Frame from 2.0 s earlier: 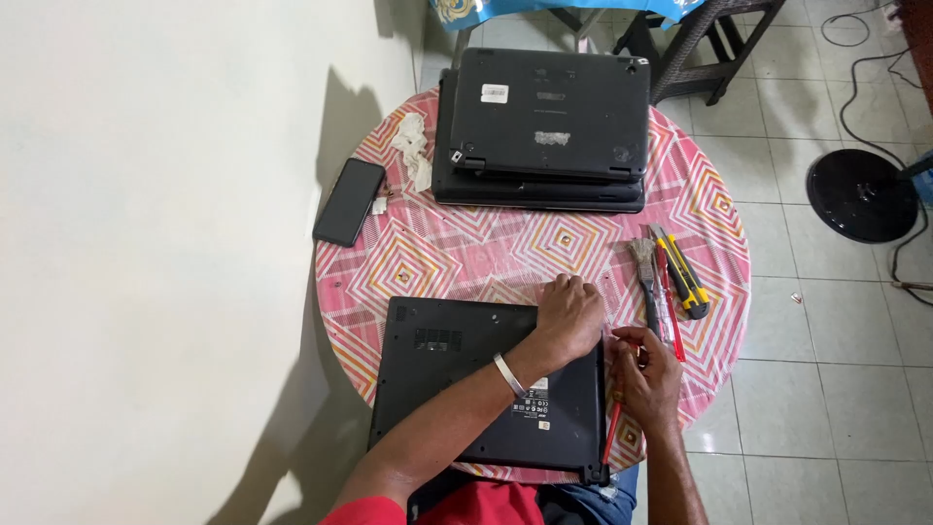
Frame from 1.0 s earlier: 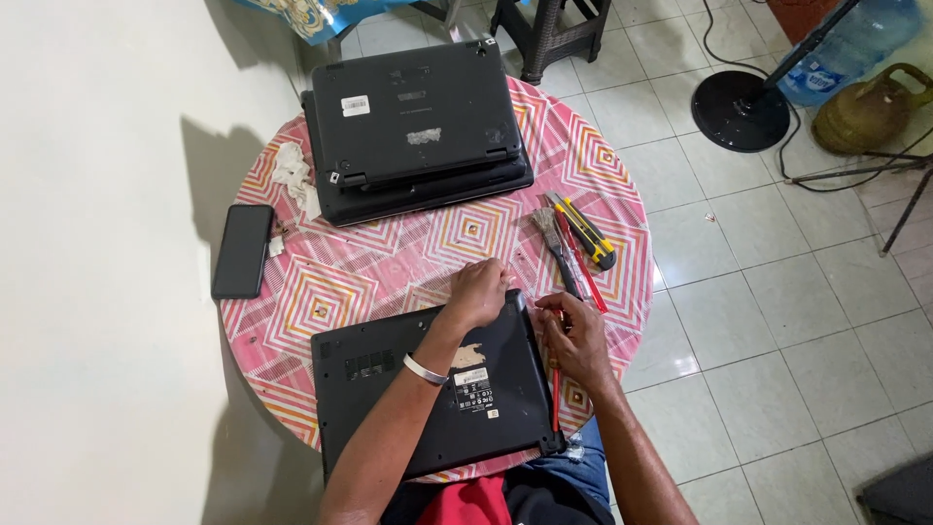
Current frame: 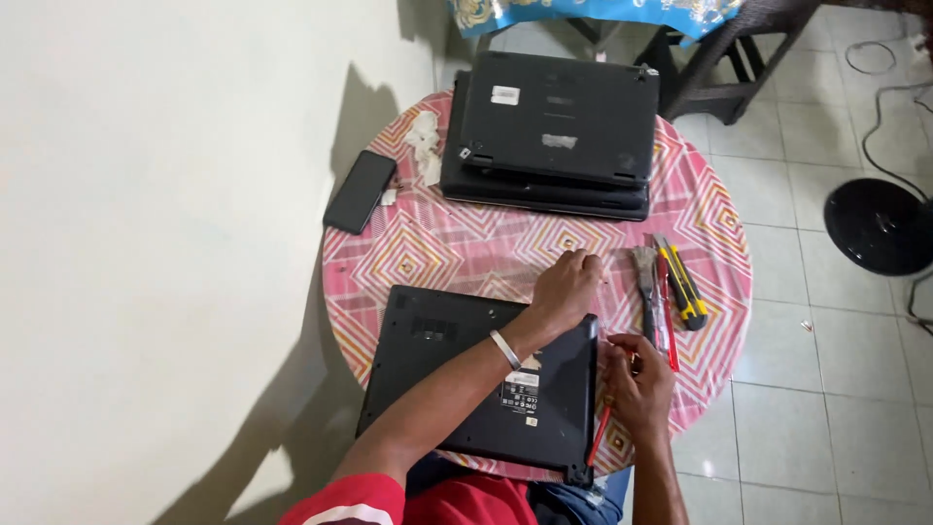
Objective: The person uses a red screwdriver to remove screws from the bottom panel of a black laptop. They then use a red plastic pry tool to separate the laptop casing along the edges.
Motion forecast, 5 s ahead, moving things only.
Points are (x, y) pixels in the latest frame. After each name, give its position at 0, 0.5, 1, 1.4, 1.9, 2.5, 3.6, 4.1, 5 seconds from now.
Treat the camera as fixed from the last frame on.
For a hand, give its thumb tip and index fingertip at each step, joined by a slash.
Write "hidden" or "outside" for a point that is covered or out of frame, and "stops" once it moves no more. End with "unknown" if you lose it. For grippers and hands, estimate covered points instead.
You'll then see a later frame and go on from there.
red screwdriver: (614, 397) (611, 393) (610, 397) (611, 401) (619, 406) (636, 371) (555, 273) (552, 272) (539, 252)
black laptop with torn tan sticker: (481, 379) (481, 379) (481, 379) (481, 379) (483, 377) (505, 360) stops
left hand: (583, 279)/(588, 276) (348, 260)/(339, 254) (361, 263)/(357, 249) (356, 277)/(358, 263) (383, 320)/(383, 304) (437, 292)/(437, 272) (539, 320)/(529, 271) (521, 303)/(531, 272) (534, 281)/(540, 277)
right hand: (619, 346)/(612, 338) (618, 345)/(612, 337) (617, 348)/(610, 338) (613, 350)/(613, 337) (608, 354)/(599, 343) (641, 336)/(645, 308) (546, 273)/(562, 229) (550, 277)/(547, 248) (524, 256)/(530, 223)

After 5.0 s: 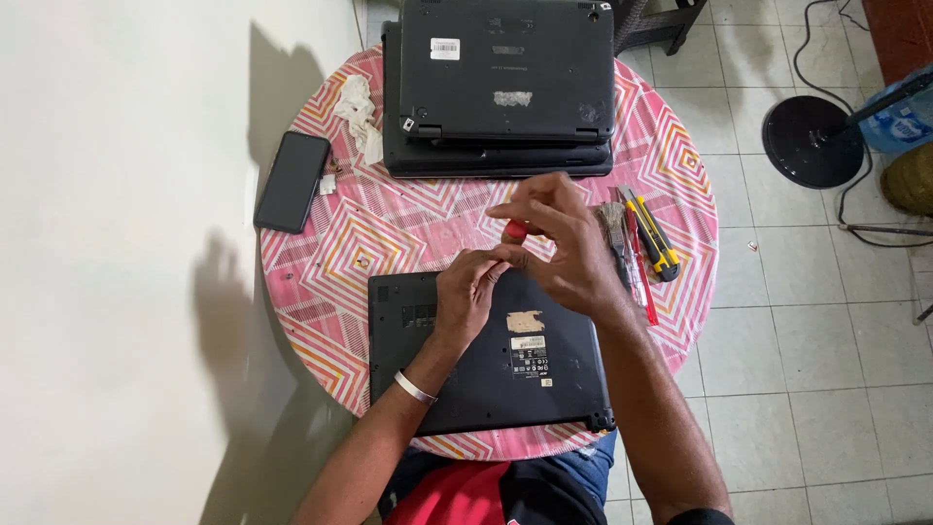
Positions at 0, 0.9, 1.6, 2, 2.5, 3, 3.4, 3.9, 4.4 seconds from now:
red screwdriver: (510, 241) (515, 244) (514, 245) (523, 243) (520, 246) (525, 248) (533, 249) (519, 252) (515, 243)
left hand: (505, 263)/(510, 258) (504, 263)/(508, 263) (500, 263)/(509, 255) (506, 262)/(511, 258) (512, 262)/(515, 256) (508, 266)/(514, 256) (518, 266)/(516, 259) (513, 264)/(510, 244) (536, 245)/(507, 232)
right hand: (494, 248)/(494, 210) (499, 245)/(503, 216) (520, 227)/(502, 219) (512, 234)/(518, 209) (511, 237)/(499, 220) (528, 233)/(508, 237) (507, 246)/(527, 218) (516, 233)/(511, 235) (506, 271)/(514, 237)

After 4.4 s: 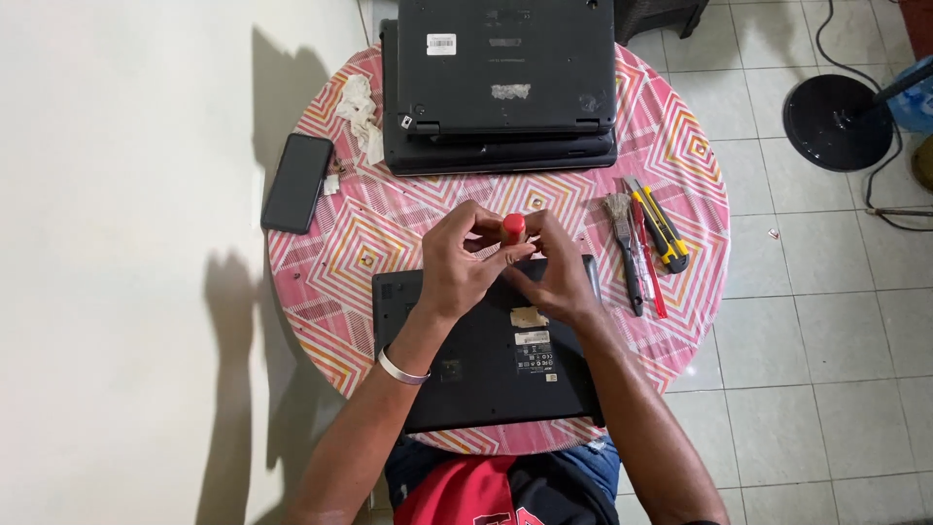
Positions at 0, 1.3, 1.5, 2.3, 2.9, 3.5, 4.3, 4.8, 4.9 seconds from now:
red screwdriver: (512, 239) (502, 235) (510, 230) (508, 230) (502, 232) (498, 236) (514, 236) (532, 237) (526, 231)
left hand: (532, 240)/(502, 228) (551, 219)/(517, 216) (520, 220)/(537, 212) (531, 233)/(529, 207) (523, 228)/(521, 207) (535, 232)/(513, 208) (535, 244)/(513, 220) (516, 248)/(531, 214) (519, 256)/(534, 205)
right hand: (505, 266)/(512, 232) (507, 264)/(505, 261) (501, 259)/(500, 264) (505, 259)/(504, 263) (500, 263)/(501, 262) (498, 263)/(508, 256) (504, 267)/(510, 265) (506, 259)/(507, 255) (511, 259)/(502, 255)

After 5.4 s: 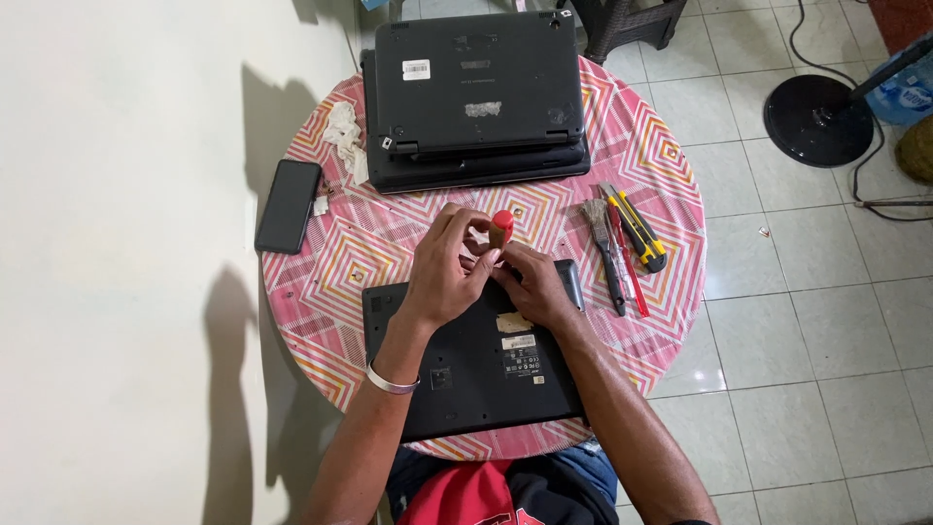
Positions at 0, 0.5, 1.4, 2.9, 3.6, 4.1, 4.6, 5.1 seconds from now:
red screwdriver: (499, 236) (479, 243) (494, 243) (479, 244) (495, 237) (502, 224) (505, 217) (512, 213)
left hand: (496, 248)/(489, 225) (503, 253)/(492, 227) (511, 245)/(488, 224) (500, 255)/(474, 245) (493, 253)/(483, 235) (484, 271)/(476, 269) (487, 277)/(482, 264) (466, 277)/(455, 268)
right hand: (486, 267)/(487, 266) (486, 266)/(484, 267) (491, 261)/(489, 254) (487, 267)/(490, 270) (494, 255)/(497, 259) (493, 250)/(492, 248) (492, 249)/(488, 242) (500, 247)/(496, 241)

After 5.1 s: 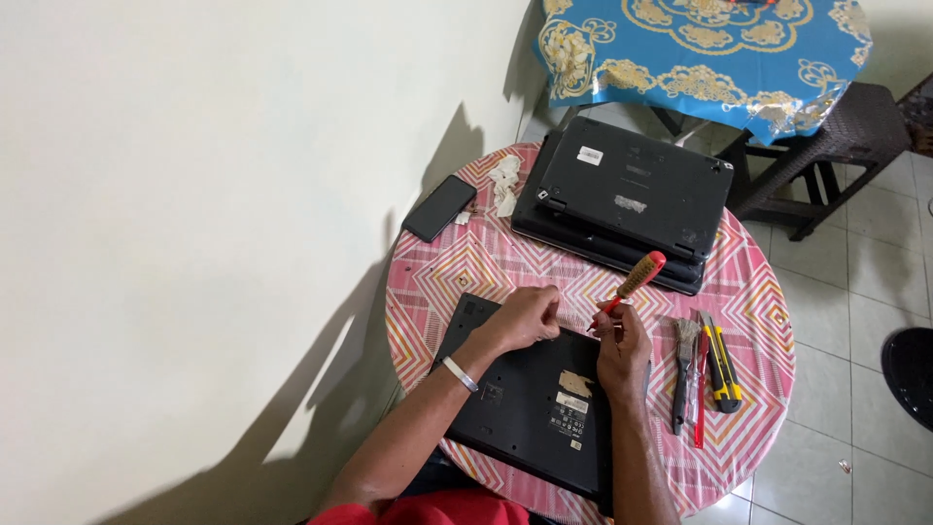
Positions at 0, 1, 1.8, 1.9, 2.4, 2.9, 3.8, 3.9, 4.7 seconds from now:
red screwdriver: (627, 289) (619, 281) (610, 283) (609, 281) (615, 290) (597, 287) (514, 289) (511, 282) (503, 268)
left hand: (556, 325)/(550, 314) (432, 274)/(423, 270) (427, 280)/(424, 261) (425, 280)/(424, 258) (426, 279)/(426, 255) (475, 305)/(487, 296) (498, 259)/(512, 231) (518, 258)/(536, 245) (529, 256)/(505, 252)
right hand: (604, 310)/(601, 306) (598, 310)/(599, 307) (591, 313)/(593, 310) (590, 313)/(593, 311) (592, 310)/(595, 308) (573, 295)/(564, 292) (510, 302)/(503, 295) (510, 303)/(502, 297) (502, 302)/(502, 292)

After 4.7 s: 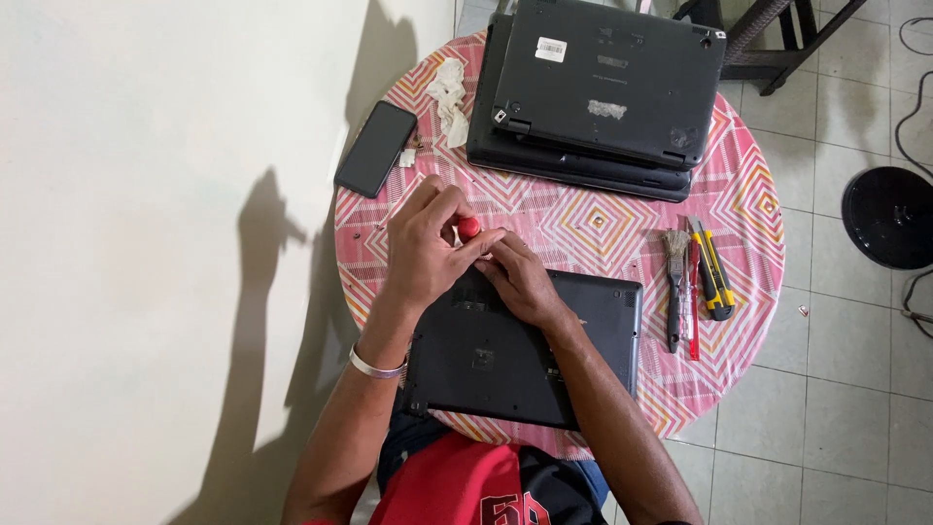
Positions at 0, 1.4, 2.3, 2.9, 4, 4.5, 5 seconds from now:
red screwdriver: (468, 233) (472, 238) (479, 238) (489, 237) (592, 274) (642, 412) (637, 407)
left hand: (498, 222)/(468, 222) (509, 230)/(467, 220) (486, 252)/(483, 231) (504, 244)/(486, 232) (438, 273)/(430, 250) (436, 309)/(417, 295) (435, 311)/(417, 289)
right hand: (474, 266)/(471, 254) (485, 261)/(483, 260) (469, 241)/(476, 221) (465, 242)/(477, 220) (636, 240)/(612, 214) (628, 348)/(642, 341) (626, 344)/(642, 346)

